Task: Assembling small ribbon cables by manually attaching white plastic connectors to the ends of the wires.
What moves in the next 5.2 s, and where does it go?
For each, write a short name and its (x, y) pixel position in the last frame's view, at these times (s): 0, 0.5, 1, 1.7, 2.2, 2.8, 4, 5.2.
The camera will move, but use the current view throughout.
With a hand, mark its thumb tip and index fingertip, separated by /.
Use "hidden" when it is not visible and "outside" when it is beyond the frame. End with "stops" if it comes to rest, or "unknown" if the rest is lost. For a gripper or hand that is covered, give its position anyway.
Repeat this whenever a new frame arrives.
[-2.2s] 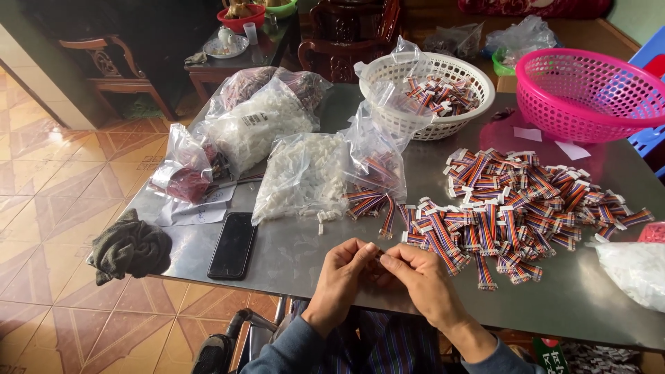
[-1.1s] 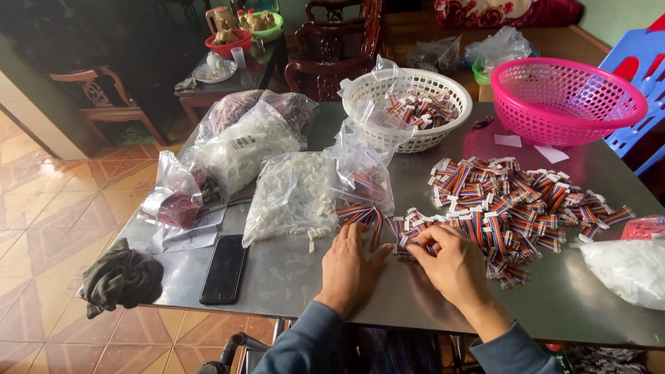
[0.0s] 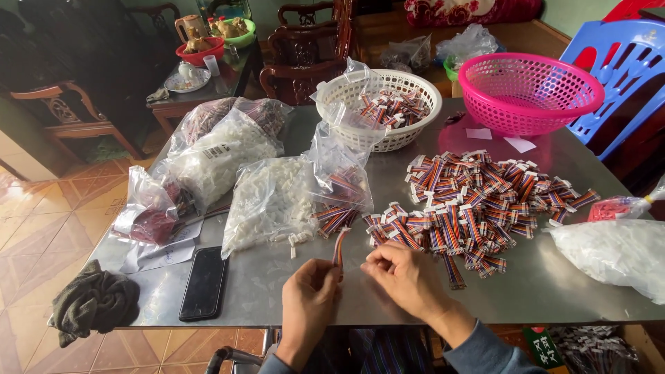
striped ribbon cable: (339, 255) (359, 261) (361, 276) (360, 301) (369, 311) (349, 286) (357, 275) (361, 281)
white plastic connector: (293, 251) (293, 251) (293, 251) (293, 251) (293, 251) (293, 251) (348, 268) (353, 276)
left hand: (336, 272)/(341, 275) (360, 276)/(360, 289) (360, 290)/(359, 299) (352, 280)/(350, 273) (363, 282)/(357, 290) (345, 269)/(344, 284) (346, 265)/(351, 261) (351, 272)/(356, 266)
right hand: (364, 267)/(372, 272) (353, 280)/(349, 276) (353, 280)/(356, 285) (347, 285)/(350, 295) (356, 291)/(358, 301) (348, 277)/(347, 291) (361, 276)/(359, 285) (362, 279)/(366, 294)

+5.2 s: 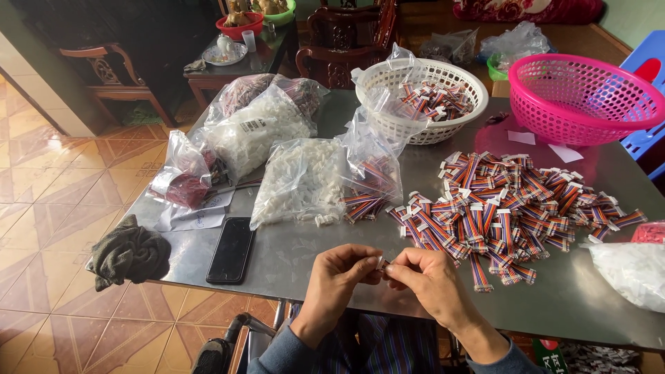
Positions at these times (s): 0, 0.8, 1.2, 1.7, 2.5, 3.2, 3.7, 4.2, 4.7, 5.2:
striped ribbon cable: (388, 269) (385, 259) (389, 260) (388, 262) (386, 260) (382, 261) (380, 269) (374, 270) (428, 240) (426, 237)
left hand: (378, 258)/(383, 254) (374, 260)/(379, 256) (374, 258)/(379, 253) (375, 257)/(382, 252) (375, 256)/(379, 253) (369, 256)/(376, 253) (376, 254)/(376, 268) (370, 251)/(366, 268) (362, 230)/(357, 219) (360, 205)/(357, 206)
right hand: (387, 268)/(389, 283) (388, 263)/(388, 269) (387, 265)/(388, 273) (385, 265)/(387, 273) (383, 264)/(385, 275) (380, 267)/(381, 265) (378, 265)/(382, 279) (372, 267)/(371, 277) (413, 243)/(421, 236) (421, 245)/(422, 228)

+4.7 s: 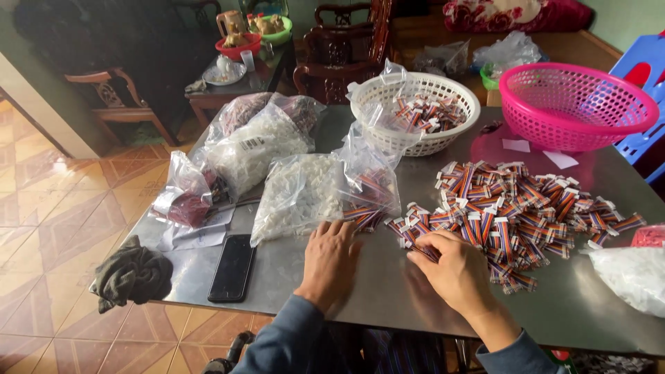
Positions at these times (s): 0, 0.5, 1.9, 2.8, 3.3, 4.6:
striped ribbon cable: hidden (358, 217) (348, 235) (383, 282) (381, 306) (390, 265)
left hand: (361, 243)/(356, 232) (358, 218)/(355, 219) (330, 246)/(342, 232) (382, 298)/(371, 271) (380, 279)/(372, 280) (324, 240)/(325, 228)
right hand: (412, 255)/(420, 248) (420, 256)/(420, 239) (362, 288)/(365, 258) (381, 268)/(379, 266) (369, 285)/(371, 298) (390, 268)/(386, 276)

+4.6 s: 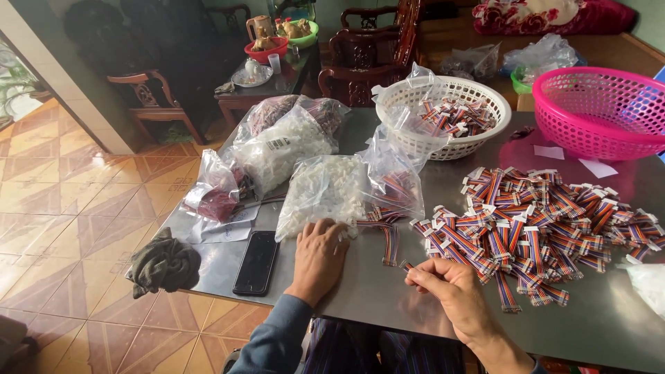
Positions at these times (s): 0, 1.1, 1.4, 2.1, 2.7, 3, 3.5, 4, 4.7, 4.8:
striped ribbon cable: (412, 270) (411, 274) (410, 279) (412, 284) (413, 285) (409, 282) stops
white plastic connector: hidden (393, 268) (399, 271) (402, 278) (404, 281) (402, 278) (403, 278) (401, 277) stops
left hand: (345, 241)/(347, 230) (391, 268)/(394, 264) (395, 268)/(400, 265) (398, 276)/(405, 271) (403, 282)/(407, 276) (400, 279)/(404, 275) (399, 279)/(405, 274) (397, 277)/(403, 274) (395, 277)/(401, 272) (392, 276)/(401, 271)
right hand: (412, 273)/(407, 281) (414, 277)/(410, 287) (412, 281)/(410, 287) (411, 283)/(415, 300) (411, 286)/(415, 298) (409, 283)/(410, 298) (409, 286)/(408, 294) (407, 283)/(407, 295) (404, 286)/(404, 297) (403, 288)/(403, 297)

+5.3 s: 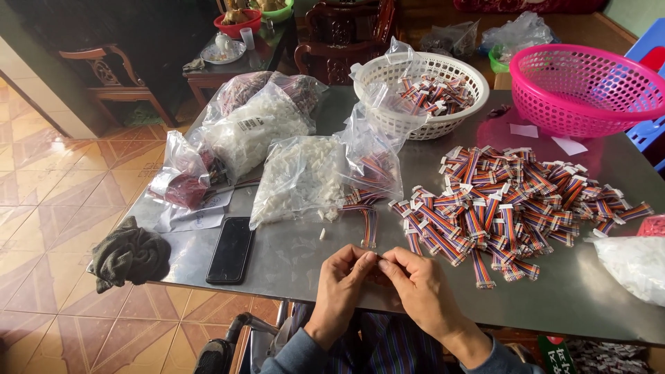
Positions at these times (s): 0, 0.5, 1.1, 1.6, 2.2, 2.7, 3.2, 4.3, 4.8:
striped ribbon cable: (378, 266) (376, 265) (375, 268) (376, 264) (419, 238) hidden hidden hidden hidden
striped ribbon cable: (370, 229) (370, 229) (370, 229) (370, 229) (367, 229) (360, 251) (389, 253) (390, 261) (386, 286)
left hand: (374, 254)/(377, 266) (369, 251)/(369, 271) (367, 250)/(361, 271) (371, 251)/(371, 269) (355, 263)/(362, 262) (343, 250)/(354, 251) (369, 261)/(372, 256) (387, 276)/(384, 285) (383, 263)/(378, 256)
right hand: (380, 264)/(382, 278) (379, 264)/(379, 276) (376, 264)/(380, 281) (375, 266)/(378, 283) (408, 244)/(409, 227) (363, 257)/(368, 222) (383, 248)/(388, 259) (380, 262)/(384, 271) (372, 269)/(383, 283)

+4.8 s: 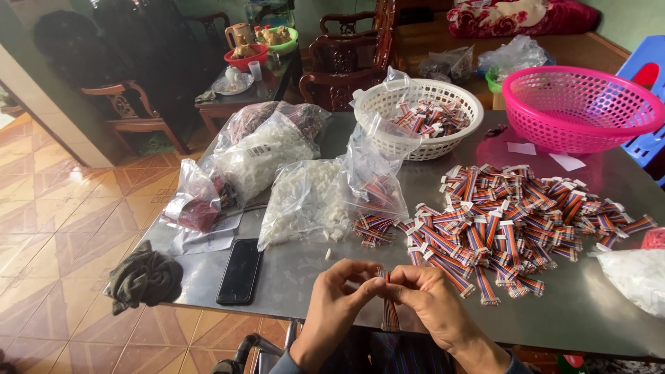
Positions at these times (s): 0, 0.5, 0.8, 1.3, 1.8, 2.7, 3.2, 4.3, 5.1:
striped ribbon cable: (389, 302) (395, 309) (397, 314) (394, 293) (388, 271) (390, 275) (389, 277) stops
white plastic connector: (328, 253) (328, 253) (328, 253) (328, 253) (328, 253) (378, 270) (379, 271) (381, 277) (383, 278)
left hand: (386, 280)/(381, 273) (392, 282)/(387, 283) (392, 284)/(385, 288) (383, 270)/(377, 277) (373, 270)/(360, 262) (373, 268)/(381, 258) (376, 269)/(383, 262) (377, 277)/(386, 273) (379, 275)/(389, 272)
right hand: (376, 286)/(387, 300) (381, 288)/(393, 302) (381, 291)/(386, 305) (379, 280)/(378, 287) (388, 273)/(387, 283) (393, 278)/(391, 285) (392, 280)/(391, 287) (390, 282)/(391, 296) (388, 286)/(392, 297)

